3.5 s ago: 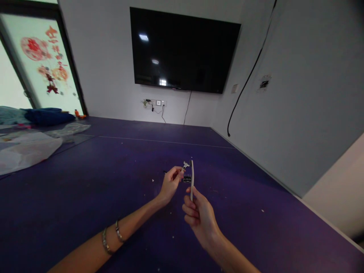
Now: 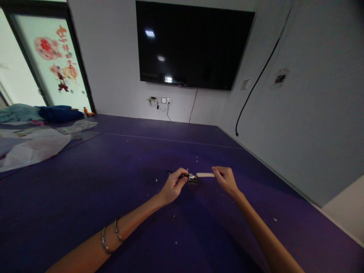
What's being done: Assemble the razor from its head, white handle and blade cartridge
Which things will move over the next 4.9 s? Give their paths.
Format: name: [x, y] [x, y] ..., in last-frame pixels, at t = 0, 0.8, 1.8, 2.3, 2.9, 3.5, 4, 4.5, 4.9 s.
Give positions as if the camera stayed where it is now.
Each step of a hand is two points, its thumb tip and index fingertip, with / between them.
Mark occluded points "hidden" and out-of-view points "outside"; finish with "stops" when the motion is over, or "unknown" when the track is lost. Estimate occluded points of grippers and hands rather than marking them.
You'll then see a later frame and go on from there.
white and black razor handle: [185, 176] [185, 176] [187, 187] [188, 184] [183, 172] [183, 173] [182, 175] [181, 179] [181, 182]
white toothbrush: [210, 175] [211, 176] [204, 169] [208, 172] [203, 169] [201, 174] [205, 174] [194, 172] [189, 184]
left hand: [187, 177]/[189, 178] [188, 177]/[189, 180] [189, 172]/[191, 179] [190, 172]/[193, 179] [186, 173]/[190, 174] [185, 174]/[189, 174] [185, 174]/[189, 176] [184, 170]/[185, 172] [185, 173]/[186, 176]
right hand: [212, 168]/[220, 178] [214, 168]/[222, 178] [210, 165]/[215, 178] [213, 166]/[219, 179] [209, 168]/[211, 177] [208, 171]/[211, 178] [211, 172]/[217, 180] [196, 175]/[194, 180] [189, 188]/[185, 193]

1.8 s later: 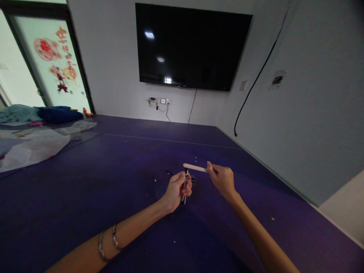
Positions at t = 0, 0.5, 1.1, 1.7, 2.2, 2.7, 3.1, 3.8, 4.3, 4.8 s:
white and black razor handle: [185, 187] [186, 184] [182, 172] [182, 174] [181, 175] [179, 179] [180, 182] [180, 184] stops
white toothbrush: [202, 169] [207, 172] [201, 169] [200, 174] [203, 174] [192, 172] [188, 184] [185, 189] [188, 182] [184, 187]
left hand: [187, 172]/[190, 179] [188, 172]/[191, 179] [185, 174]/[189, 175] [184, 174]/[187, 175] [184, 174]/[187, 176] [183, 170]/[184, 172] [184, 173]/[184, 176] stops
right hand: [209, 165]/[213, 178] [212, 167]/[217, 179] [207, 168]/[210, 177] [206, 171]/[209, 178] [209, 172]/[215, 180] [194, 175]/[193, 180] [187, 188]/[183, 193] [186, 190]/[183, 197] [187, 189]/[184, 196] [185, 190]/[181, 197]

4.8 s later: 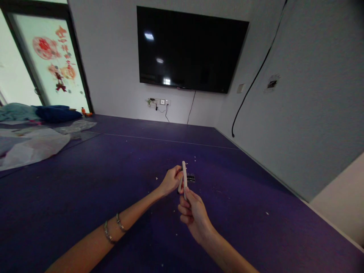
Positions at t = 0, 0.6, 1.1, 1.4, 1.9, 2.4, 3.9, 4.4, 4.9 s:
white toothbrush: [185, 183] [188, 179] [186, 182] [199, 164] [188, 162] [189, 166] [192, 168] [192, 169] [196, 161]
right hand: [186, 185]/[182, 192] [187, 185]/[185, 190] [187, 185]/[183, 192] [198, 169]/[195, 169] [190, 161]/[192, 168] [190, 165]/[193, 172] [193, 167]/[196, 174] [193, 167]/[196, 174] [197, 160]/[200, 168]

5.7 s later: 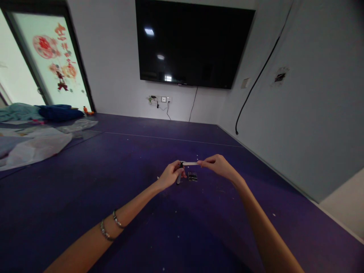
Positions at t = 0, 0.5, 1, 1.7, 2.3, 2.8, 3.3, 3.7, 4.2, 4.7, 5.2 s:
white and black razor handle: [180, 174] [180, 174] [180, 179] [179, 180] [181, 180] [173, 167] [172, 164] [173, 164] [176, 168] [177, 172] [176, 173]
white toothbrush: [197, 164] [200, 160] [184, 182] [181, 187] [187, 181] [200, 181] [196, 179] [188, 191] stops
left hand: [185, 169]/[184, 170] [185, 167]/[183, 168] [187, 170]/[185, 171] [186, 170]/[185, 170] [188, 172]/[186, 173] [179, 159]/[178, 160] [178, 157]/[177, 157] [179, 158]/[178, 159] [182, 162]/[181, 163] [183, 166]/[182, 167] [182, 166]/[181, 168]
right hand: [199, 161]/[203, 168] [198, 160]/[195, 164] [184, 184]/[183, 192] [182, 186]/[180, 193] [188, 182]/[187, 189] [201, 173]/[194, 174] [195, 172]/[197, 182] [187, 185]/[190, 190] [184, 185]/[189, 189] [196, 176]/[194, 174] [194, 177]/[192, 176]

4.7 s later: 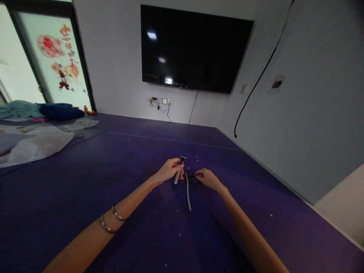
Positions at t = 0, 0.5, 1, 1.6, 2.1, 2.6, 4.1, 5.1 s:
white and black razor handle: [179, 172] [178, 173] [179, 174] [179, 175] [185, 175] [185, 178] [185, 178] [180, 172]
blade cartridge with green strip: [192, 176] [191, 175] [191, 171] [194, 164] [190, 162] [188, 163] [188, 165] [184, 157]
left hand: [185, 166]/[184, 167] [184, 166]/[183, 168] [185, 168]/[184, 169] [186, 171]/[185, 169] [192, 178]/[185, 175] [193, 178]/[185, 175] [192, 177]/[185, 177] [187, 168]/[182, 168]
right hand: [197, 176]/[194, 175] [195, 177]/[192, 177] [195, 173]/[193, 172] [198, 168]/[193, 165] [195, 165]/[190, 162] [193, 165]/[187, 163] [192, 167]/[188, 166] [197, 159]/[193, 156]

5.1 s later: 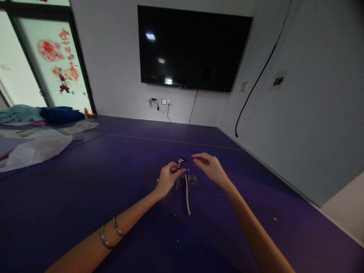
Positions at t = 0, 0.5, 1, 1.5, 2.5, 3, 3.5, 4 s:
white and black razor handle: [178, 174] [175, 168] [177, 172] [179, 182] [178, 190] stops
blade cartridge with green strip: [183, 159] [178, 153] [181, 154] [178, 169] [179, 176] stops
black razor head: hidden hidden hidden [170, 173] [170, 173] [171, 173] [172, 173] [181, 169]
left hand: [186, 170]/[181, 170] [179, 161]/[181, 161] [183, 162]/[185, 164] [169, 156]/[169, 163] [166, 171]/[168, 165] [168, 172]/[171, 171] [169, 171]/[171, 173] [179, 170]/[180, 170]
right hand: [196, 161]/[191, 157] [186, 170]/[183, 170] [175, 177]/[176, 181] [179, 183]/[182, 192] [184, 182]/[186, 189] [198, 178]/[200, 186] [199, 177]/[201, 185] [198, 173]/[195, 172]

